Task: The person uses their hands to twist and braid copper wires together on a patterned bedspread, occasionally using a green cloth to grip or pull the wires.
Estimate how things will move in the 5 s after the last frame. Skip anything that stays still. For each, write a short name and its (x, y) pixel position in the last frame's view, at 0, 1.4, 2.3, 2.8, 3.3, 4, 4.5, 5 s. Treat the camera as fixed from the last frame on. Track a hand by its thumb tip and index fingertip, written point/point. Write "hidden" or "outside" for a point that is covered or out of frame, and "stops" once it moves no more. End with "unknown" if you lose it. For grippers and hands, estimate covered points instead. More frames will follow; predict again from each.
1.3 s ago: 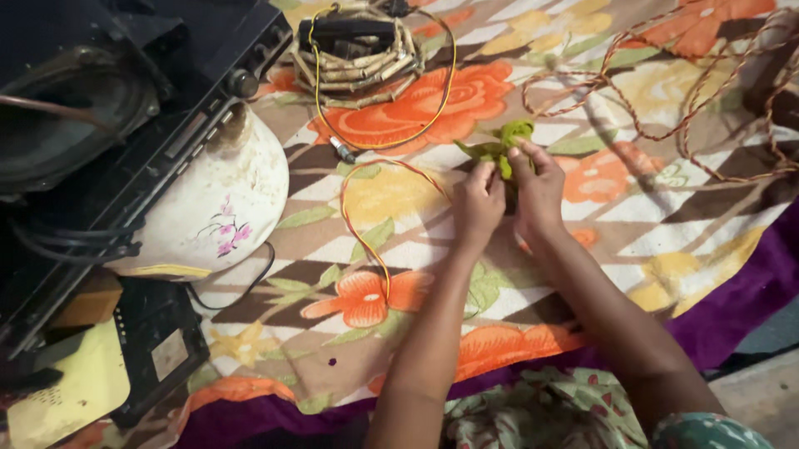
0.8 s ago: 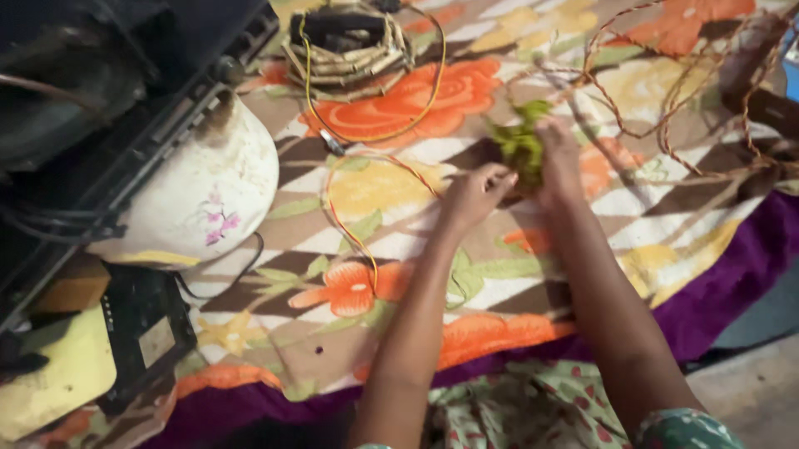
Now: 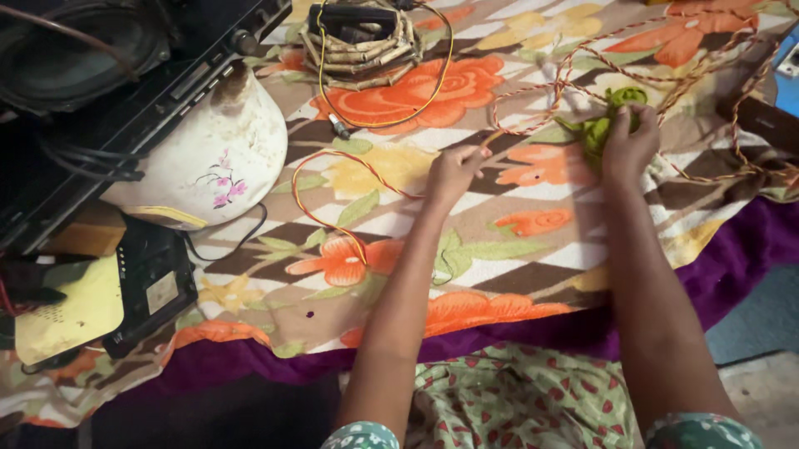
green cloth: (607, 125) (444, 122) (458, 121) (455, 111) (464, 104) (460, 124) (482, 108) (477, 106)
long twisted red and yellow wire: (524, 135) (460, 98) (469, 108) (459, 122) (465, 121) (462, 137) (476, 88) (485, 84)
left hand: (476, 154)/(478, 151) (450, 152)/(452, 155) (463, 154)/(463, 159) (462, 145)/(464, 145) (465, 148)/(470, 145) (465, 154)/(470, 162) (471, 100)/(471, 108) (466, 128)/(467, 125)
right hand: (630, 110)/(632, 111) (466, 99)/(455, 100) (450, 117)/(450, 113) (451, 109)/(455, 105) (474, 91)/(470, 95) (466, 118)/(464, 116) (480, 102)/(477, 100) (493, 83)/(476, 93)

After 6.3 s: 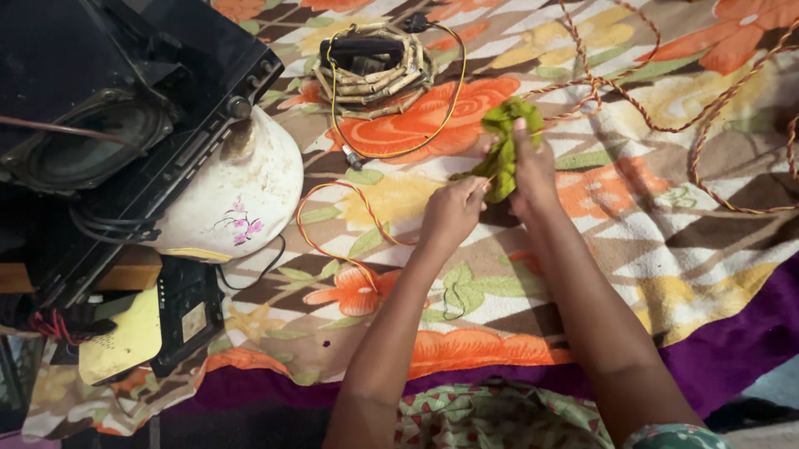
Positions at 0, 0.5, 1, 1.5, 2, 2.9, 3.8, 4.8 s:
green cloth: (507, 145) (496, 152) (509, 145) (575, 138) (648, 134) hidden (430, 138) (544, 102)
long twisted red and yellow wire: (499, 165) (494, 162) (501, 165) (502, 133) (496, 119) (450, 142) (472, 164) (490, 147)
left hand: (482, 189)/(486, 186) (465, 188)/(466, 182) (485, 181)/(475, 157) (435, 178)/(441, 170) (359, 158)/(370, 153) (354, 162)/(363, 156) (430, 170)/(432, 155) (467, 170)/(473, 164)
right hand: (527, 122)/(512, 130) (499, 137)/(494, 135) (519, 124)/(514, 119) (607, 107)/(600, 120) (614, 131)/(655, 109) (715, 143)/(744, 129) (460, 131)/(455, 136) (556, 79)/(553, 97)

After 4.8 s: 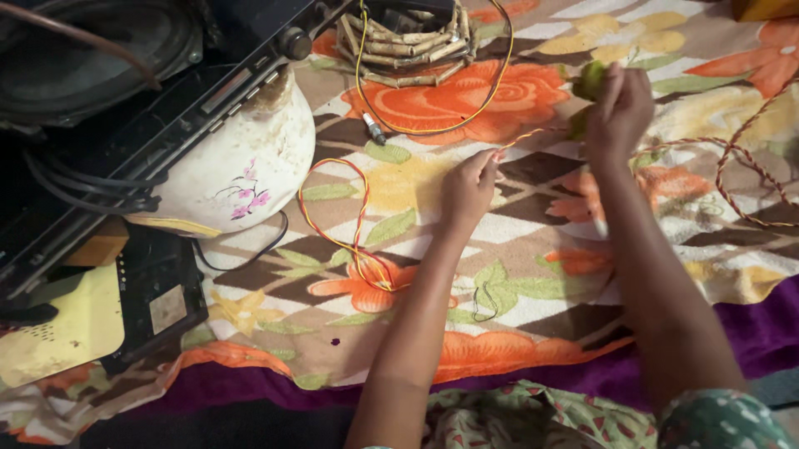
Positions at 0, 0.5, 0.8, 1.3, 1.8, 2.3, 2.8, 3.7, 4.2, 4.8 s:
green cloth: (587, 95) (554, 126) (588, 101) (594, 124) (601, 116) (607, 108) (687, 114) (758, 61) (520, 154) (602, 95)
long twisted red and yellow wire: (524, 136) (537, 147) (544, 132) (548, 138) (533, 159) (537, 147) (560, 136) (544, 149) (529, 166) (540, 143)
left hand: (498, 158)/(502, 153) (507, 163)/(510, 155) (503, 164)/(507, 154) (489, 164)/(495, 149) (504, 171)/(480, 117) (501, 162)/(500, 155) (463, 141)/(459, 140) (509, 173)/(501, 171) (522, 173)/(513, 172) (511, 161)/(503, 162)
right hand: (607, 71)/(595, 90) (563, 111)/(565, 123) (597, 91)/(596, 110) (599, 105)/(595, 122) (508, 146)/(529, 148) (634, 72)/(615, 82) (698, 101)/(702, 115) (770, 50)/(752, 48) (523, 142)/(534, 151) (628, 75)/(593, 90)

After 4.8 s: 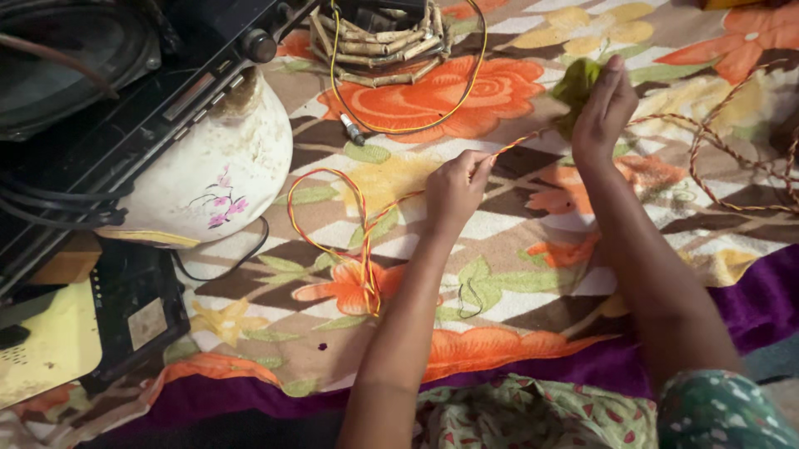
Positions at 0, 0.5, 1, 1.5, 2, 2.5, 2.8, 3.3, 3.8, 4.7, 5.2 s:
green cloth: (576, 92) (591, 134) (557, 135) (548, 134) (606, 95) (522, 126) (554, 112) (789, 170) (577, 160) (653, 166) (546, 173)
long twisted red and yellow wire: (518, 141) (514, 133) (495, 162) (512, 149) (521, 138) (514, 157) (489, 157) (548, 130) (501, 161) (529, 162) (538, 175)
left hand: (491, 160)/(483, 161) (450, 149)/(445, 150) (472, 160)/(469, 158) (488, 163)/(484, 161) (479, 156)/(475, 154) (499, 162)/(493, 161) (466, 164)/(462, 164) (536, 151)/(533, 126) (486, 158)/(488, 152) (504, 172)/(501, 169) (513, 182)/(514, 175)
right hand: (599, 71)/(567, 88) (598, 105)/(600, 117) (488, 156)/(483, 139) (546, 164)/(556, 123) (609, 115)/(608, 96) (523, 142)/(540, 137) (610, 71)/(601, 64) outside (504, 148)/(505, 130) (589, 113)/(584, 123) (539, 183)/(563, 181)

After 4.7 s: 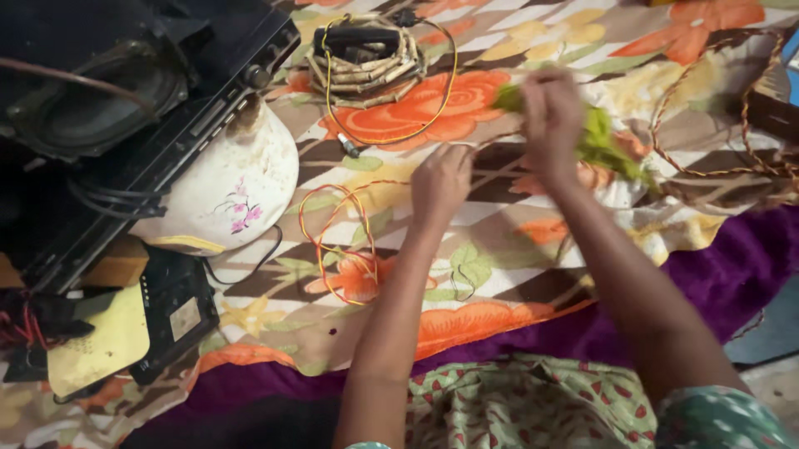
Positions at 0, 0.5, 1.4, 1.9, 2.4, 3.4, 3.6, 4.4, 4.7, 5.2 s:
green cloth: (592, 132) (508, 153) (600, 169) (628, 104) (542, 130) (607, 110) (556, 122) stops
long twisted red and yellow wire: (489, 142) (499, 154) (517, 126) (506, 139) (462, 151) (483, 142) (470, 145) (492, 147) (480, 145) (479, 146)
left hand: (470, 154)/(467, 152) (477, 160)/(477, 153) (476, 163)/(465, 123) (474, 163)/(476, 162) (456, 156)/(458, 153) (444, 157)/(444, 153) (457, 157)/(457, 155) (493, 152)/(488, 140) (470, 157)/(474, 149) (475, 152)/(475, 151)
right hand: (531, 92)/(531, 103) (503, 162)/(524, 158) (561, 118)/(592, 113) (641, 37)/(660, 46) (478, 141)/(474, 128) (653, 50)/(632, 59) (491, 128)/(491, 134) (486, 118)/(503, 129) (486, 130)/(496, 139) (495, 115)/(501, 126)

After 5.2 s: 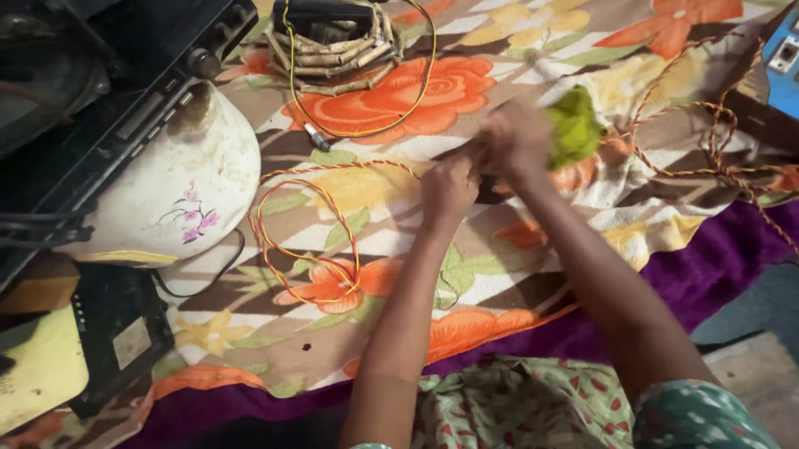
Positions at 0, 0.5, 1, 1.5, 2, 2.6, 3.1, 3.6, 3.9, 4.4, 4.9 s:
green cloth: (571, 127) (585, 110) (576, 120) (596, 110) (586, 127) (696, 217) (784, 144) (653, 106) (583, 86) (561, 101) (548, 106)
long twisted red and yellow wire: (478, 150) (506, 145) (483, 146) (510, 186) (488, 155) (506, 150) (492, 114) (443, 120) (460, 116) (467, 138) (463, 121)
left hand: (474, 157)/(472, 154) (463, 157)/(462, 148) (440, 151)/(442, 145) (495, 161)/(481, 127) (500, 173)/(478, 131) (442, 145)/(449, 142) (415, 133)/(421, 128) (416, 140)/(418, 136) (432, 144)/(433, 137) (457, 145)/(459, 138) (429, 146)/(428, 137)
right hand: (499, 118)/(504, 128) (570, 120)/(572, 132) (523, 150)/(531, 154) (535, 126)/(548, 140) (479, 136)/(499, 144) (739, 220)/(754, 213) (793, 174)/(797, 175) outside (523, 59)/(510, 69) (477, 103)/(482, 126) (609, 60)/(568, 74)

